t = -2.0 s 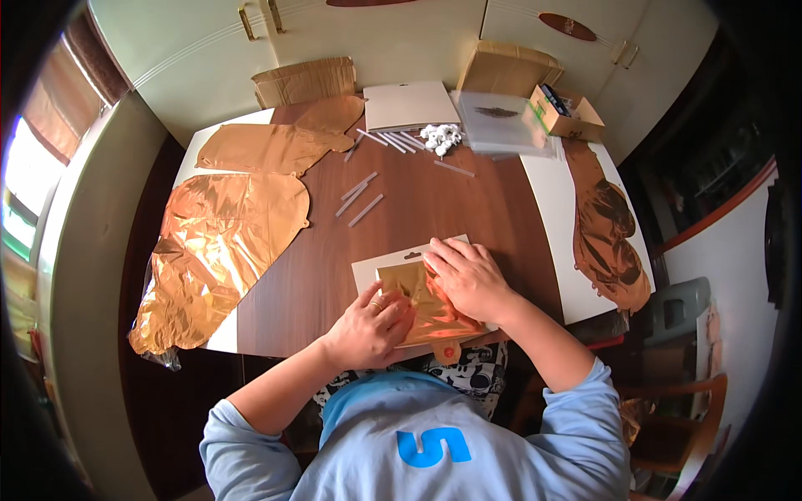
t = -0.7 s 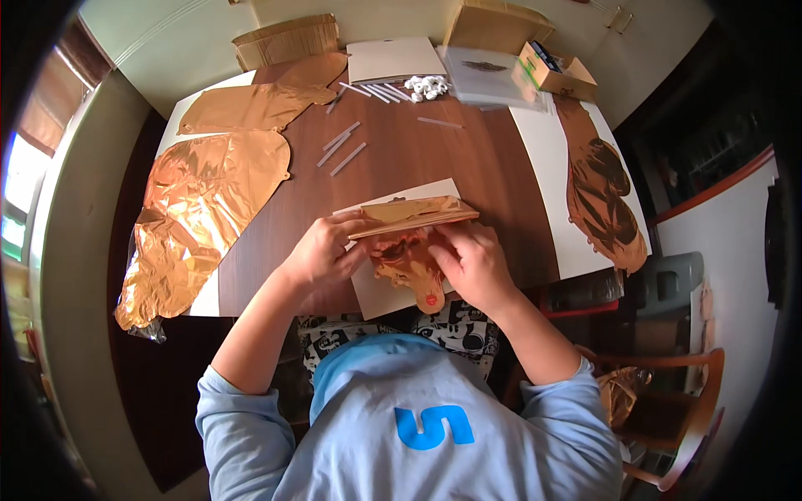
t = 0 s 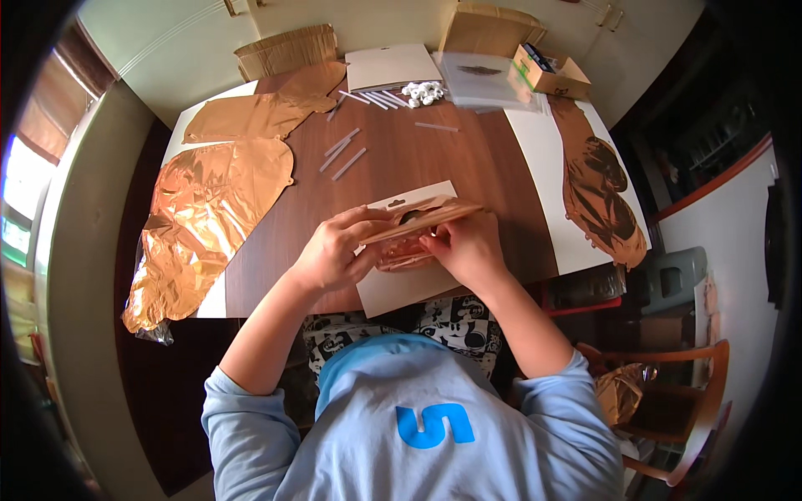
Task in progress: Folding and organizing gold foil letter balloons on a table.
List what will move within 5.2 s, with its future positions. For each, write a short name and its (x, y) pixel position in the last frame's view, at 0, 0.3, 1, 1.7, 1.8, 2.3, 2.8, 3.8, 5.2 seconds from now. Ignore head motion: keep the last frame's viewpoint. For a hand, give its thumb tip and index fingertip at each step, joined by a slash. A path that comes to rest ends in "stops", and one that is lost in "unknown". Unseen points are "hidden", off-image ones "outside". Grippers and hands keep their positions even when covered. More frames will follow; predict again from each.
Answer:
folded gold foil balloon: (411, 230) (420, 237) (411, 250) (434, 270) (447, 286) (449, 291) (491, 268) (533, 265) (471, 326)
white backing card with hang slot: (407, 250) (407, 250) (407, 250) (423, 271) (434, 287) (440, 289) (491, 265) (528, 261) (461, 326)
clear plastic bag with warning text: (486, 80) (486, 80) (486, 80) (486, 80) (486, 80) (486, 80) (486, 80) (487, 87) (455, 228)
left hand: (376, 244)/(389, 228) (381, 275)/(398, 252) (420, 286)/(397, 218) (425, 313)/(407, 238) (440, 329)/(419, 255) (439, 328)/(420, 255) (461, 166)/(456, 147) (472, 92)/(467, 86) (431, 269)/(429, 255)
right hand: (429, 241)/(436, 231) (456, 235)/(468, 208) (418, 244)/(426, 197) (496, 299)/(502, 306) (500, 322)/(487, 324) (464, 317)/(449, 312) (514, 289)/(516, 285) (555, 286)/(558, 285) (501, 330)/(492, 308)

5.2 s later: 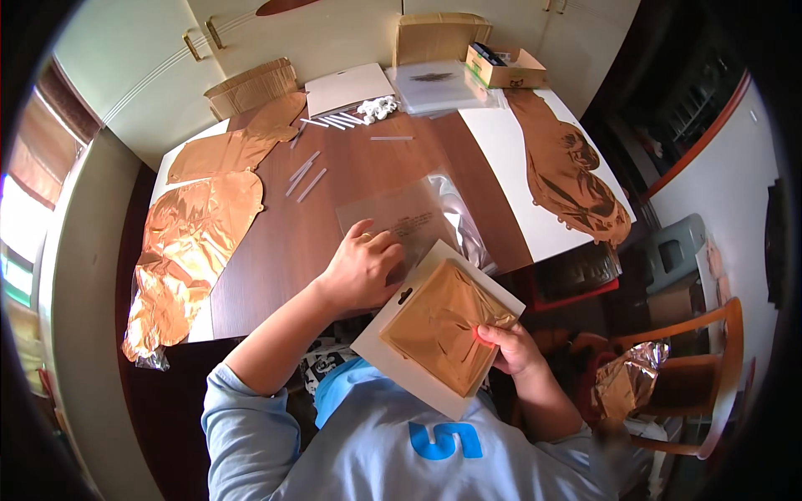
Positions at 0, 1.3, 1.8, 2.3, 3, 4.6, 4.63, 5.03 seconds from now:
folded gold foil balloon: (449, 327) (435, 310) (406, 342) (407, 377) (395, 326) (388, 280) stops
white backing card with hang slot: (439, 328) (434, 306) (401, 335) (402, 370) (389, 321) (382, 276) stops
clear plastic bag with warning text: (414, 230) (407, 229) (384, 278) (396, 330) (387, 318) (379, 273) stops
left hand: (399, 275)/(395, 261) (372, 281)/(343, 239) (362, 347)/(366, 324) (349, 352)/(350, 322) (367, 393)/(312, 324) (377, 342)/(348, 288) (378, 342)/(348, 286) (385, 256)/(358, 223)
right hand: (479, 326)/(468, 306) (464, 328)/(463, 323) (450, 365)/(437, 356) (464, 325)/(448, 309) (443, 377)/(474, 298) (423, 321)/(415, 320) (424, 321)/(416, 320) (416, 323)/(409, 317)

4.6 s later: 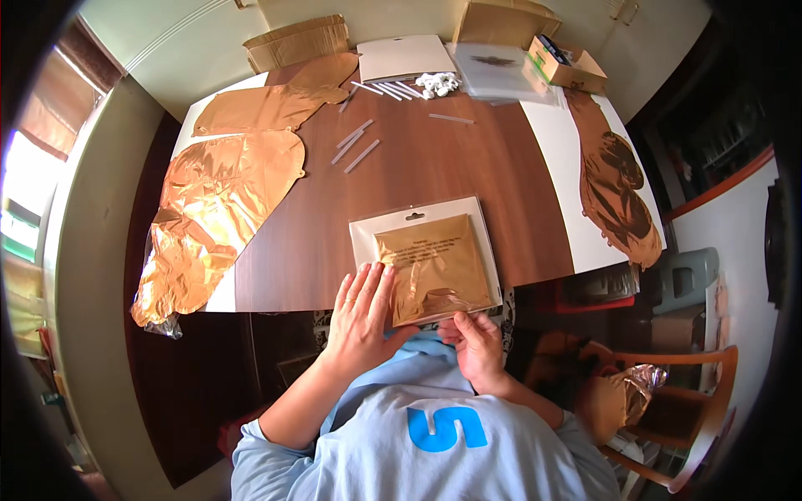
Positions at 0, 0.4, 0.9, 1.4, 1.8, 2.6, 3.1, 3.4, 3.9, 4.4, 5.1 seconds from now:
folded gold foil balloon: (432, 268) (436, 271) (433, 275) (429, 282) (430, 282) (435, 288) (432, 284) (429, 269) (418, 261) (416, 252) (415, 247)
white backing card with hang slot: (426, 263) (426, 264) (426, 269) (421, 276) (424, 275) (426, 282) (424, 278) (422, 264) (412, 256) (409, 247) (408, 242)
clear plastic bag with warning text: (426, 261) (426, 262) (426, 267) (422, 273) (424, 273) (426, 279) (424, 275) (422, 263) (412, 255) (410, 245) (408, 240)
translucent plastic straw: (362, 155) (362, 155) (362, 155) (362, 155) (362, 155) (362, 155) (362, 155) (362, 155) (362, 155) (362, 155) (434, 172)
left hand: (414, 331)/(392, 271) (433, 243)/(409, 205) (409, 212)/(403, 214) (410, 214)/(404, 219) (412, 207)/(403, 214) (415, 223)/(414, 217) (397, 216)/(396, 192) (416, 336)/(418, 290) (387, 320)/(396, 285) (410, 311)/(420, 265) (419, 306)/(429, 274)
right hand: (460, 314)/(452, 311) (452, 315)/(445, 307) (459, 323)/(448, 317) (457, 329)/(446, 321) (456, 330)/(447, 320) (458, 337)/(448, 327) (454, 334)/(445, 324) (453, 317)/(444, 309) (485, 301)/(467, 308) (495, 296)/(510, 303) (457, 180)/(460, 175)

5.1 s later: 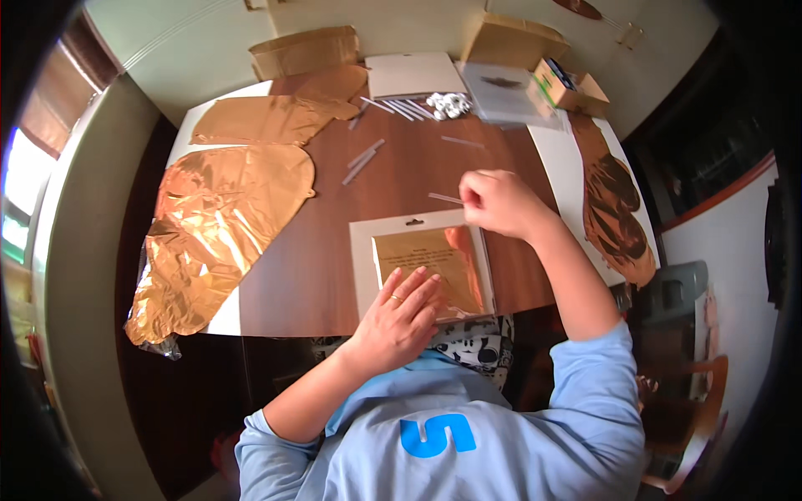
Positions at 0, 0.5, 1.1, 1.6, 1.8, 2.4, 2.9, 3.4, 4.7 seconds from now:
translucent plastic straw: (451, 199) (462, 328) (488, 292) (470, 288) (470, 288) (480, 268) (483, 270) (489, 277) (489, 269)
left hand: (430, 329)/(442, 299) (434, 313)/(440, 305) (438, 311)/(444, 302) (435, 319)/(457, 299) (434, 323)/(457, 304) (435, 323)/(455, 303) (433, 324)/(456, 306) (431, 322)/(455, 304) (447, 327)/(451, 296)
right hand: (470, 206)/(473, 201) (482, 342)/(479, 338) (493, 315)/(493, 308) (485, 313)/(483, 290) (483, 316)/(478, 291) (492, 307)/(485, 276) (497, 303)/(482, 271) (496, 315)/(497, 293) (479, 368)/(482, 365)

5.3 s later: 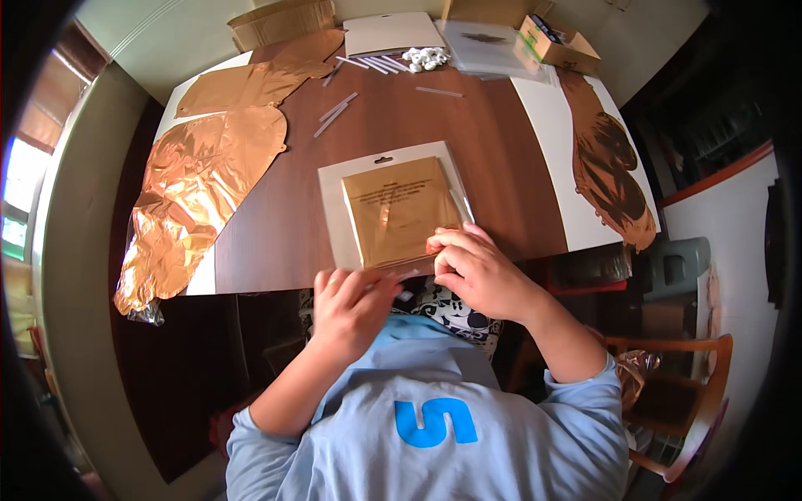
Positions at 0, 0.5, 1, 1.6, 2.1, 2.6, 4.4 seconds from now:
folded gold foil balloon: (401, 210) (398, 211) (398, 211) (398, 211) (398, 211) (398, 211) (490, 309)
white backing card with hang slot: (395, 208) (392, 208) (392, 208) (392, 208) (392, 208) (392, 208) (480, 297)
clear plastic bag with warning text: (397, 208) (393, 208) (393, 208) (393, 208) (393, 208) (393, 208) (481, 297)
thin adhesive backing strip: (406, 276) (281, 343) (373, 297) hidden hidden hidden hidden
left hand: (387, 292)/(395, 279) (291, 346)/(290, 343) (368, 314)/(371, 321) (317, 326)/(325, 330) (310, 393)/(302, 385) (332, 352)/(306, 335) (416, 335)/(444, 328)
right hand: (441, 276)/(445, 271) (445, 284)/(451, 280) (445, 278)/(451, 272) (444, 277)/(450, 273) (450, 286)/(454, 282) (472, 292)/(467, 246) (564, 283)/(547, 272)

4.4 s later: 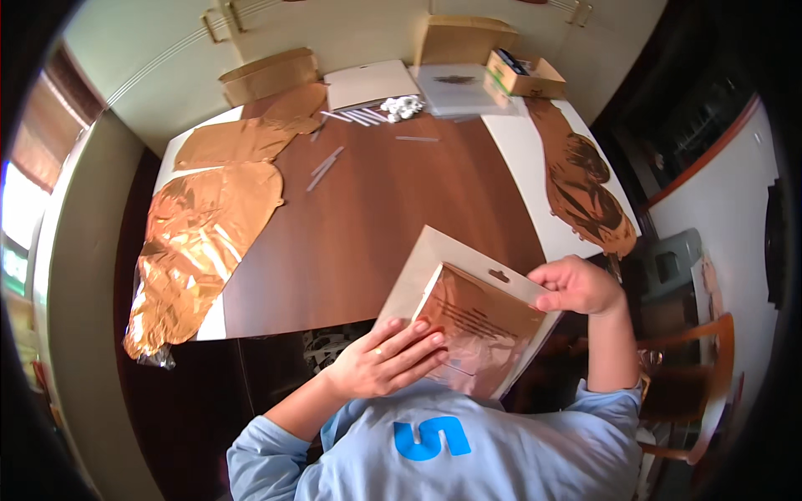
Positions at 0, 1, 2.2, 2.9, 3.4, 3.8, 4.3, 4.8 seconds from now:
gold foil letter balloon: hidden hidden hidden (212, 243) (202, 204) (346, 237) (363, 248) (394, 206)
bunch of crinkled gold foil balloons: (200, 247) (200, 247) (188, 254) (186, 217) (185, 209) (209, 215) (202, 240) (213, 240)
left hand: (413, 363)/(438, 353) (330, 351)/(338, 338) (191, 340)/(190, 335) (221, 270)/(212, 251) (211, 222)/(202, 208) (194, 207)/(181, 202) (159, 258)/(123, 257) (157, 291)/(155, 297)
right hand: (542, 298)/(527, 290) (585, 264)/(579, 261) (221, 314)/(208, 295) (191, 236)/(195, 230) (275, 225)/(253, 219) (456, 281)/(451, 283) (431, 266)/(425, 222) (455, 231)/(455, 204)

